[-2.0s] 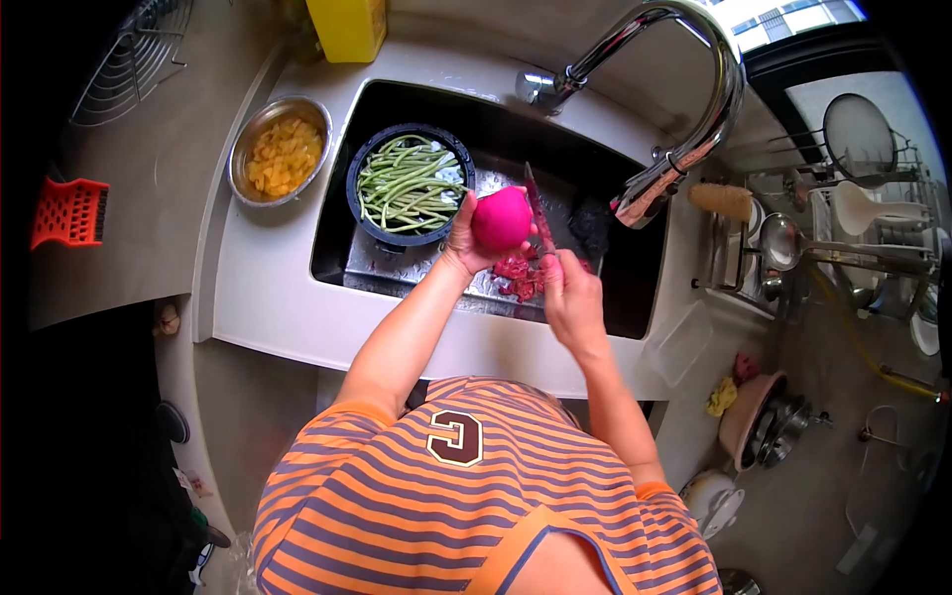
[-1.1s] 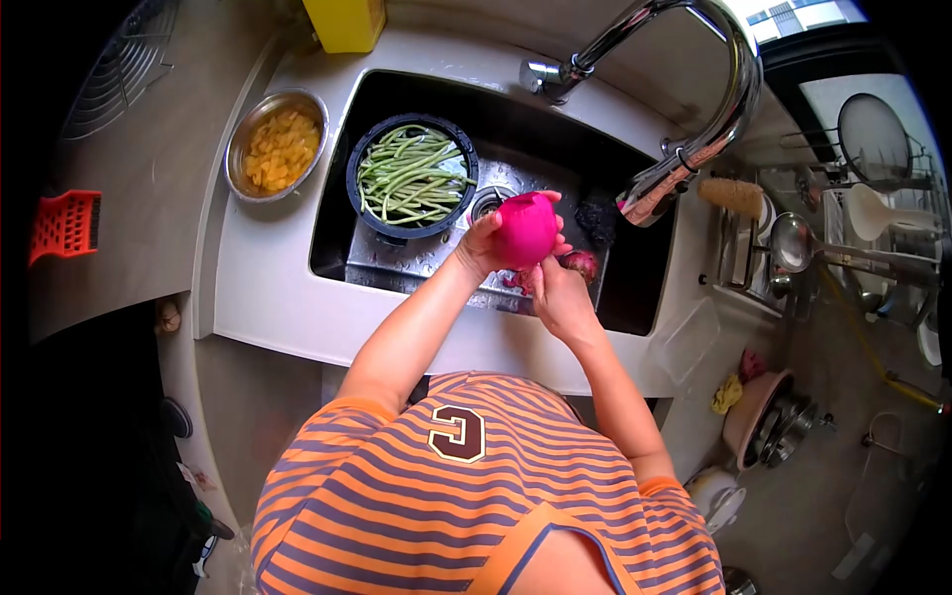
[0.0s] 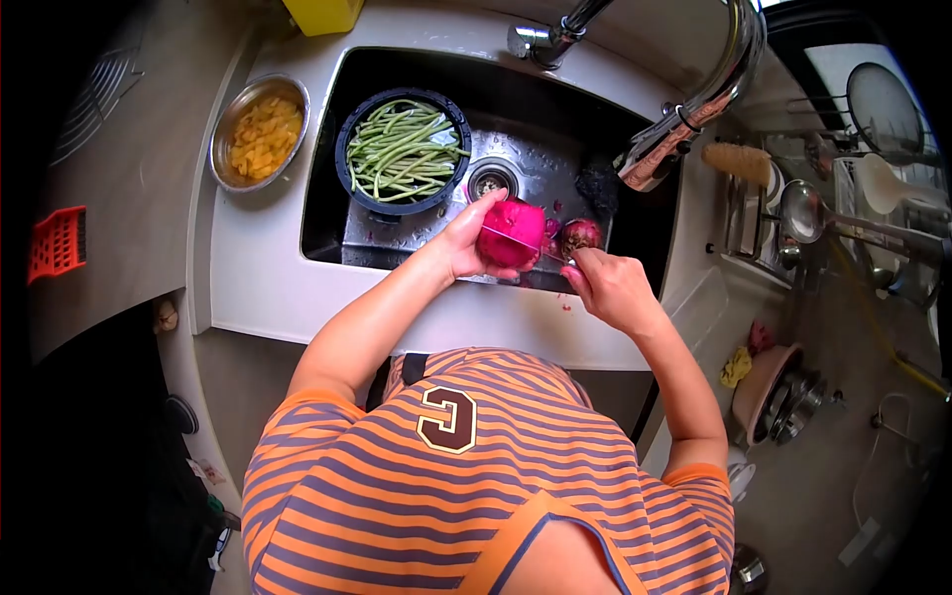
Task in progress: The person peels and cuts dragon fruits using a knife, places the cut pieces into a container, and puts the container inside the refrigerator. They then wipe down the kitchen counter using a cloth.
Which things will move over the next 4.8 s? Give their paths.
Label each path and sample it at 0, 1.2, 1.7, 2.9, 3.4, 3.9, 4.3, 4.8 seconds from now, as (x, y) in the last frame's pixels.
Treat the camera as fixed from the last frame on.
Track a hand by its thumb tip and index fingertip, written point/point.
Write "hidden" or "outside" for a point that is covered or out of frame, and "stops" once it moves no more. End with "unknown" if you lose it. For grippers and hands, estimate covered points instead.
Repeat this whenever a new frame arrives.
small kitchen knife: (541, 253) (604, 256) (555, 252) (742, 365) (740, 345) (688, 252) (659, 242) (629, 241)
peeled magenta dragon fruit: (512, 234) (505, 233) (521, 224) (713, 300) (699, 304) stops
left hand: (501, 186)/(534, 220) (498, 183)/(540, 202) (509, 185)/(544, 201) (735, 274)/(728, 286) (698, 312)/(703, 288) (554, 198)/(554, 194) (598, 256)/(574, 215) (587, 275)/(593, 218)
right hand: (570, 272)/(586, 268) (627, 271)/(647, 273) (580, 265)/(601, 263) (744, 381)/(748, 387) (736, 365)/(729, 373) (682, 277)/(668, 284) (655, 260)/(640, 266) (635, 267)/(627, 269)

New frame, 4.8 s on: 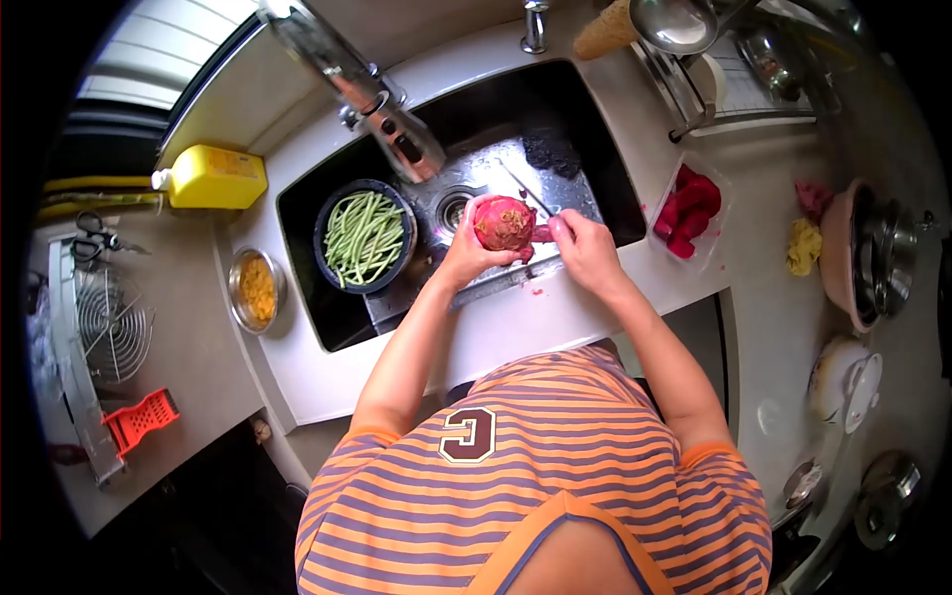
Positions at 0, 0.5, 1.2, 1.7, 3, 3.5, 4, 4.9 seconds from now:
small kitchen knife: (535, 199) (467, 261) (483, 227) (495, 229) (501, 177) (500, 168) (507, 168) (522, 185)
dragon fruit with scaly pink-brown skin: (504, 223) (453, 249) (456, 233) (461, 230) (467, 226) (463, 225) (470, 235) (471, 234)
left hand: (521, 255)/(499, 200) (472, 267)/(454, 235) (473, 243)/(445, 227) (470, 241)/(467, 215) (481, 255)/(463, 208) (465, 235)/(472, 202) (458, 246)/(477, 215) (440, 244)/(480, 206)
right hand: (555, 220)/(557, 225) (498, 281)/(510, 278) (497, 236)/(502, 234) (521, 239)/(522, 236) (494, 218)/(497, 222) (491, 210)/(493, 214) (494, 216)/(498, 218) (498, 226)/(497, 221)

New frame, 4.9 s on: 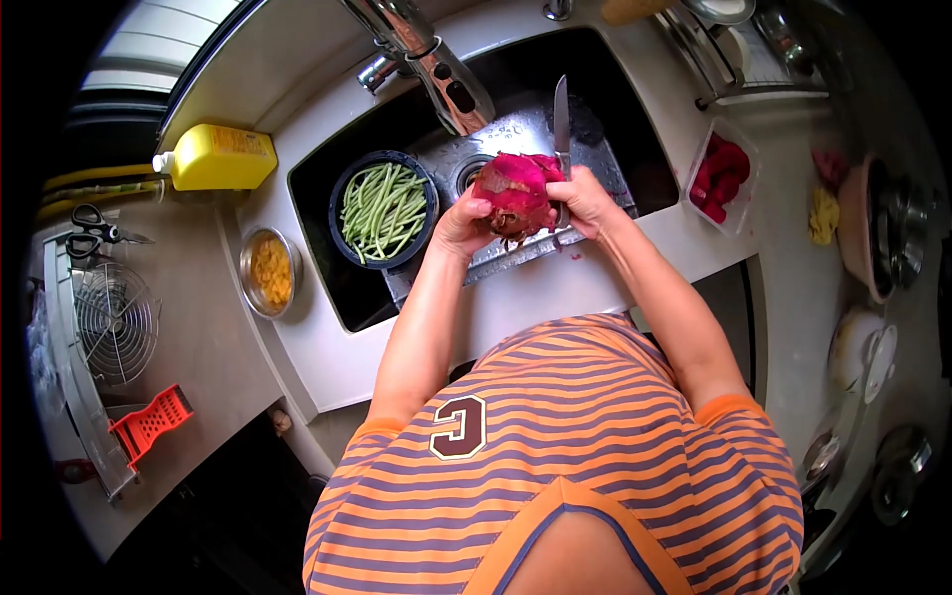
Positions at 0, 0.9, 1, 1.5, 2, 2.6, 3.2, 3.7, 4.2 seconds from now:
small kitchen knife: (562, 146) (594, 140) (603, 143) (567, 152) (568, 135) (604, 125) (613, 124) (571, 150) (510, 179)
dragon fruit with scaly pink-brown skin: (513, 195) (510, 177) (501, 177) (501, 177) (508, 188) (541, 158) (515, 184) (495, 186) (494, 175)
left hand: (485, 204)/(520, 167) (492, 177)/(513, 158) (481, 178)/(504, 156) (483, 176)/(504, 154) (493, 190)/(516, 167) (498, 166)/(491, 158) (486, 168)/(521, 156) (475, 177)/(493, 162) (485, 171)/(501, 153)
right hand: (539, 189)/(536, 183) (569, 175)/(573, 175) (577, 181)/(584, 182) (538, 170)/(537, 175) (537, 178)/(537, 183) (566, 152)/(565, 148) (577, 134)/(575, 135) (559, 170)/(566, 186) (536, 209)/(548, 205)

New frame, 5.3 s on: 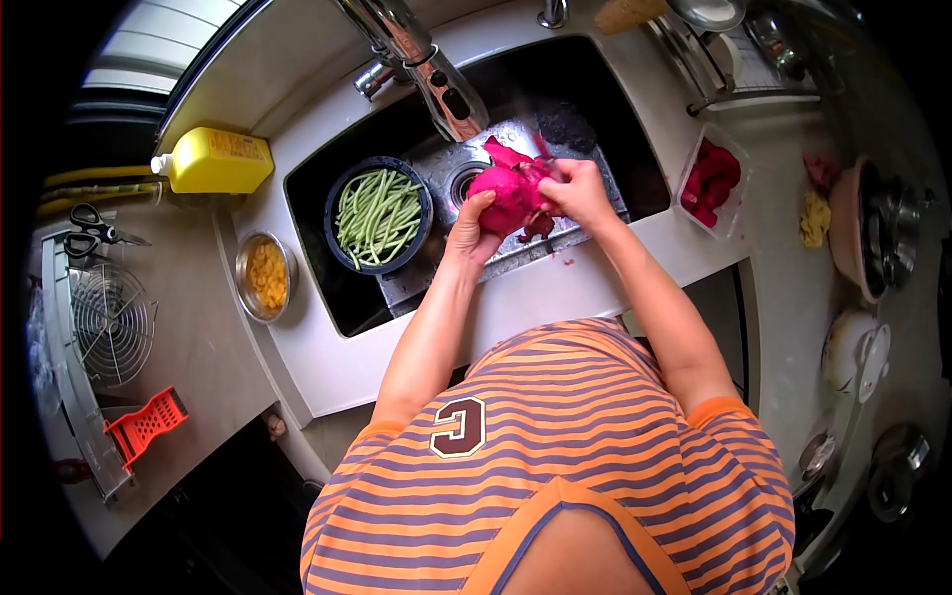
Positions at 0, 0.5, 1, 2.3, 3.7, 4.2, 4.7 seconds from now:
small kitchen knife: (547, 159) (571, 153) (537, 201) (568, 157) (513, 180) (577, 168) (558, 164)
dragon fruit with scaly pink-brown skin: (503, 198) (494, 204) (493, 207) (516, 205) (514, 207) (512, 219) (472, 210)
left hand: (493, 192)/(505, 175) (481, 202)/(496, 181) (492, 207)/(499, 184) (517, 194)/(518, 180) (532, 230)/(514, 195) (518, 235)/(524, 190) (434, 185)/(490, 181)
right hand: (538, 181)/(539, 184) (568, 165)/(578, 179) (547, 206)/(558, 212) (541, 185)/(542, 189) (534, 212)/(530, 200) (575, 190)/(577, 193) (562, 191)/(568, 196)

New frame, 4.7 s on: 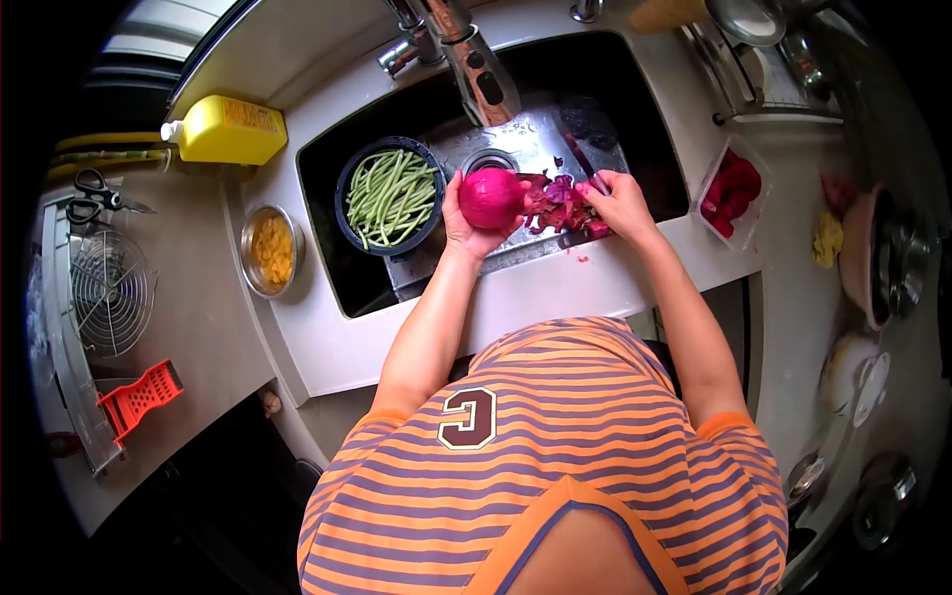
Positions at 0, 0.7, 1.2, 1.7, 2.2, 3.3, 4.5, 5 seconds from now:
small kitchen knife: (582, 159) (533, 181) (529, 193) (540, 204) (560, 160) (538, 198) (557, 215) (556, 192)
dragon fruit with scaly pink-brown skin: (491, 198) (478, 193) (503, 186) (513, 174) (522, 176) (508, 179) (476, 175) (503, 214)
left hand: (453, 170)/(511, 170) (448, 175)/(497, 164) (462, 157)/(507, 159) (453, 152)/(521, 148) (471, 155)/(519, 151) (473, 159)/(503, 153) (436, 155)/(482, 145) (463, 175)/(518, 178)
right hand: (583, 187)/(588, 193) (553, 204)/(550, 194) (546, 215)/(555, 212) (546, 210)/(553, 212) (525, 198)/(559, 154) (549, 219)/(560, 214) (582, 243)/(598, 241) (570, 219)/(575, 219)

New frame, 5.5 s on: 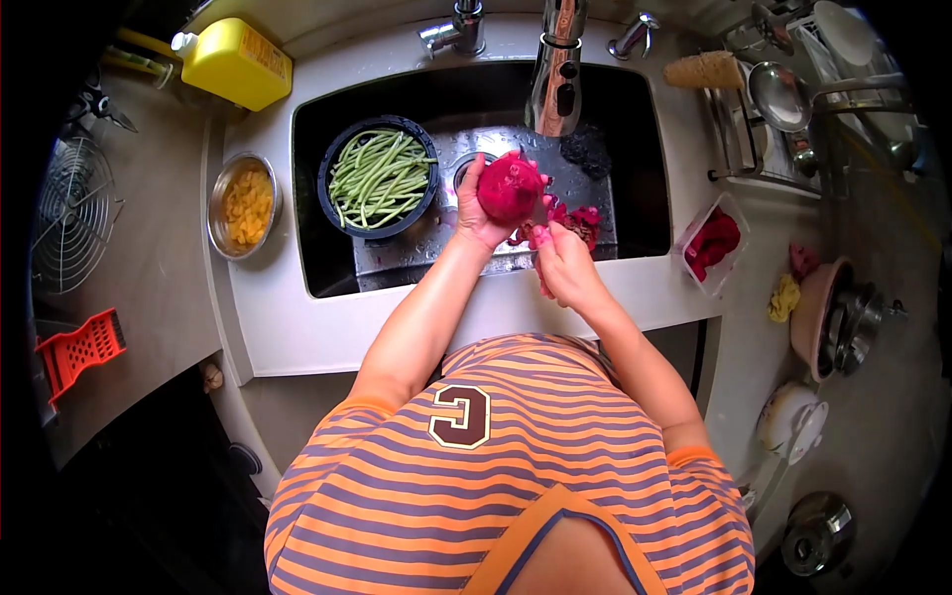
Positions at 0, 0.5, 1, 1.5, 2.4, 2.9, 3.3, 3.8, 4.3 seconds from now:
small kitchen knife: (535, 220) (515, 226) (556, 188) (537, 196) (658, 252) (713, 283) (716, 281) (721, 267) (722, 270)
dragon fruit with scaly pink-brown skin: (509, 189) (511, 174) (507, 167) (507, 161) (683, 213) (729, 242) stops
left hand: (474, 153)/(516, 153) (466, 140)/(518, 137) (464, 138)/(513, 128) (464, 134)/(516, 117) (685, 177)/(699, 188) (748, 213)/(739, 219) (742, 231)/(724, 226) (721, 243)/(728, 222) (737, 246)/(744, 237)
right hand: (537, 229)/(535, 246) (514, 236)/(524, 266) (557, 209)/(554, 233) (537, 213)/(537, 237) (656, 260)/(640, 275) (721, 274)/(705, 289) stops

